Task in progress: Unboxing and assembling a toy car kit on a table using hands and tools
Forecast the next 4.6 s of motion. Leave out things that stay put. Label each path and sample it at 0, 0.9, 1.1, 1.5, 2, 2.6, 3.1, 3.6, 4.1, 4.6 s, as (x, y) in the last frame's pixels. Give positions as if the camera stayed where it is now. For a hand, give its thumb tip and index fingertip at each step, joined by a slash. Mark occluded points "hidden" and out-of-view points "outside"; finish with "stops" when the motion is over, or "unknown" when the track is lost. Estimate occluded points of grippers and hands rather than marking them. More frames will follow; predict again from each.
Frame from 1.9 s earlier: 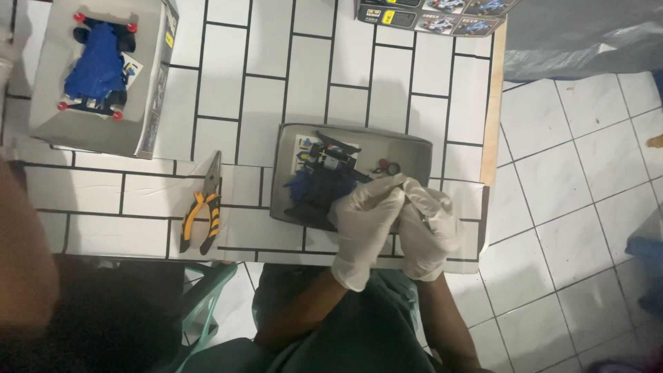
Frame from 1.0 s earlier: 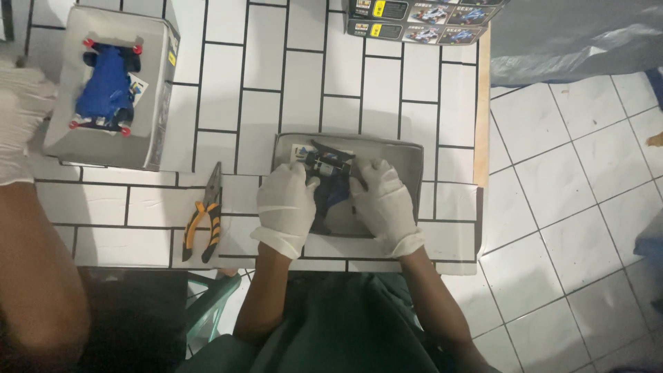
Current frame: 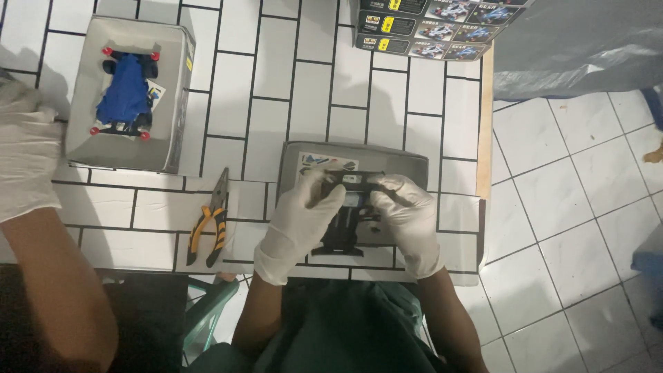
black toy car chassis: (346, 210) (352, 207) (354, 213) (364, 214) (376, 226) (385, 232) (397, 247) (402, 217) (387, 205) (371, 195)
thin metal axle: hidden hidden (357, 185) (357, 192) (358, 200) (359, 212) (347, 202) (335, 192) (332, 200) (304, 181)
small black stick-shaped tool: (390, 194) (388, 193) (371, 194) (338, 195) (345, 211) hidden hidden (308, 204) (304, 209) (283, 207)
left hand: (341, 190)/(336, 174) (343, 179)/(339, 180) (349, 179)/(346, 182) (359, 190)/(355, 184) (360, 210)/(353, 184) (354, 208)/(347, 215) (336, 214)/(333, 214) (330, 189)/(319, 208) (326, 194)/(319, 199) (300, 192)/(299, 174)
right hand: (366, 192)/(368, 180) (370, 185)/(369, 169) (375, 184)/(370, 179) (340, 198)/(347, 181) (346, 197)/(356, 187) (354, 208)/(360, 197) (377, 222)/(379, 215) (387, 177)/(396, 175) (351, 172)/(351, 165) (335, 167)/(340, 156)

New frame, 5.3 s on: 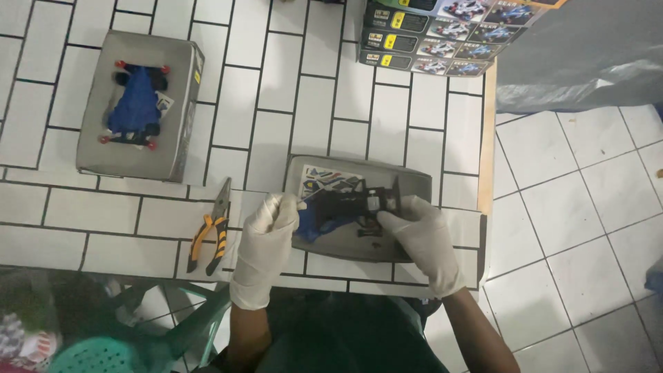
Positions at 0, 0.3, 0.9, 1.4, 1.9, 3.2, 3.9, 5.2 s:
black toy car chassis: (354, 204) (332, 204) (337, 194) stops
thin metal axle: (300, 205) (334, 208) hidden hidden hidden (375, 202) hidden hidden
small black stick-shaped tool: (276, 214) (306, 220) (346, 235) (345, 240) (308, 202) hidden hidden hidden
left hand: (296, 203)/(302, 208) (326, 218)/(318, 209) (357, 244)/(355, 228) (356, 250)/(348, 228) (325, 193)/(320, 180) (383, 220)/(372, 218) (346, 231)/(351, 188) (395, 222)/(382, 196)
right hand: (364, 212)/(376, 202) (355, 220)/(365, 212) (388, 277)/(380, 258) (374, 264)/(361, 247) (384, 224)/(371, 205) (385, 218)/(380, 228) (384, 212)/(379, 202) (377, 215)/(383, 209)

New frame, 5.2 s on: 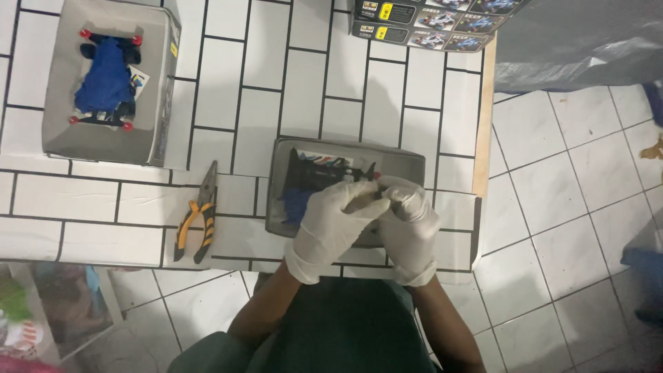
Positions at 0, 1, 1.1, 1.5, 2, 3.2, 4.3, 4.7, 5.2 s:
black toy car chassis: (329, 175) (329, 175) (329, 175) (329, 175) (329, 175) (337, 182) (324, 193) (310, 197) (293, 195)
left hand: (390, 206)/(377, 178) (371, 203)/(366, 204) (375, 201)/(369, 199) (394, 193)/(385, 186) (399, 204)/(390, 184) (347, 187)/(337, 174) (342, 186)/(323, 189) (310, 185)/(305, 188) (283, 180)/(278, 177)
right hand: (371, 198)/(377, 192) (367, 200)/(371, 198) (369, 199)/(373, 200) (394, 196)/(391, 198) (398, 208)/(392, 213) (372, 193)/(357, 168) (346, 201)/(350, 187) (347, 201)/(356, 186) (363, 193)/(367, 155)

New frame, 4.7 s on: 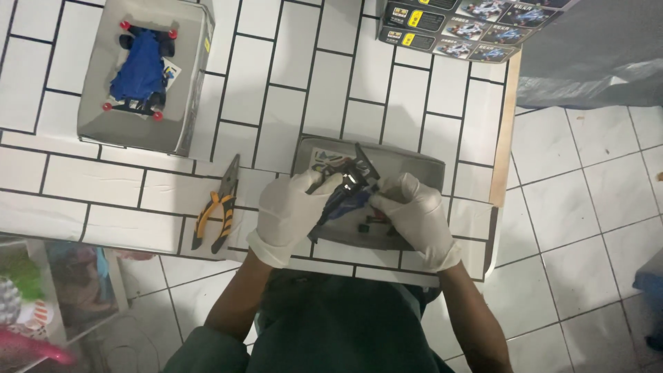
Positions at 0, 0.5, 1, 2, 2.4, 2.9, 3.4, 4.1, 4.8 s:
black toy car chassis: (337, 193) (319, 190) (342, 189) (369, 209) (369, 209) (366, 211) (355, 212) (352, 205) (345, 196)
left hand: (332, 183)/(326, 186) (307, 176)/(302, 173) (331, 177)/(316, 171) (372, 201)/(358, 184) (368, 196)/(365, 184) (362, 203)/(360, 190) (350, 206)/(347, 194) (356, 197)/(347, 179) (344, 192)/(332, 179)
right hand: (366, 201)/(376, 187) (384, 194)/(391, 157) (375, 186)/(381, 174) (367, 200)/(376, 176) (378, 203)/(387, 187) (391, 207)/(390, 192) (358, 203)/(363, 200) (362, 203)/(365, 198) (351, 223)/(354, 195)

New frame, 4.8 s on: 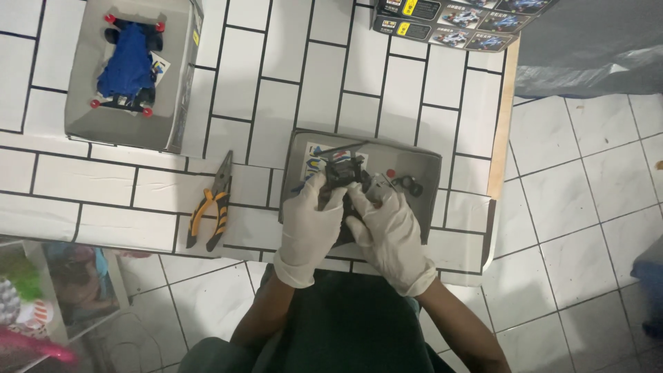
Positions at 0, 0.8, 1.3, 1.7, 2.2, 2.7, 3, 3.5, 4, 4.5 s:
black toy car chassis: (343, 192) (350, 199) (354, 198) (356, 192) (392, 195) (362, 177) (386, 165) (349, 176) (344, 172) (344, 172)
yellow and black pliers: (215, 198) (215, 198) (215, 198) (215, 198) (215, 198) (215, 198) (215, 198) (217, 196) (231, 203) (411, 199)
left hand: (342, 188)/(330, 174) (347, 188)/(346, 185) (360, 203)/(351, 195) (360, 199)/(346, 161) (371, 196)/(389, 148) (360, 170)/(348, 165) (328, 223)/(318, 205) (261, 208)/(245, 188) (246, 230)/(223, 202) (403, 203)/(409, 210)
right hand: (349, 220)/(352, 190) (375, 199)/(375, 186) (354, 198)/(370, 207) (357, 212)/(370, 212) (404, 192)/(407, 173) (378, 193)/(389, 173) (412, 173)/(409, 156) (371, 188)/(369, 163) (416, 181)/(418, 163) (411, 222)/(395, 220)

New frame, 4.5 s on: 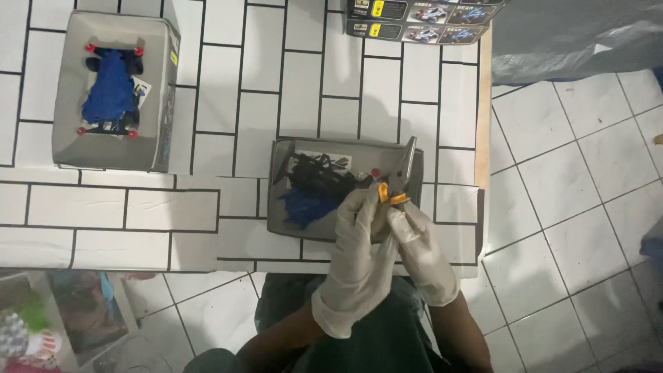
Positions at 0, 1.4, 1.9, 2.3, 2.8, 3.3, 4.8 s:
yellow and black pliers: (393, 195) (422, 206) (389, 223) (385, 226) (386, 236) (383, 236) (378, 264)
small motor with white gear: hidden (369, 190) (366, 182) (364, 189) (369, 196) (346, 204) (337, 221)
left hand: (379, 199)/(386, 206) (381, 190)/(373, 180) (365, 188)/(368, 171) (360, 192)/(366, 174) (367, 201)/(372, 184) (340, 204)/(352, 188) (356, 219)/(347, 203)
right hand: (392, 217)/(377, 217) (416, 229)/(407, 208) (401, 257)/(383, 232) (401, 257)/(387, 222) (397, 260)/(382, 239) (391, 269)/(379, 234) (368, 287)/(364, 268)

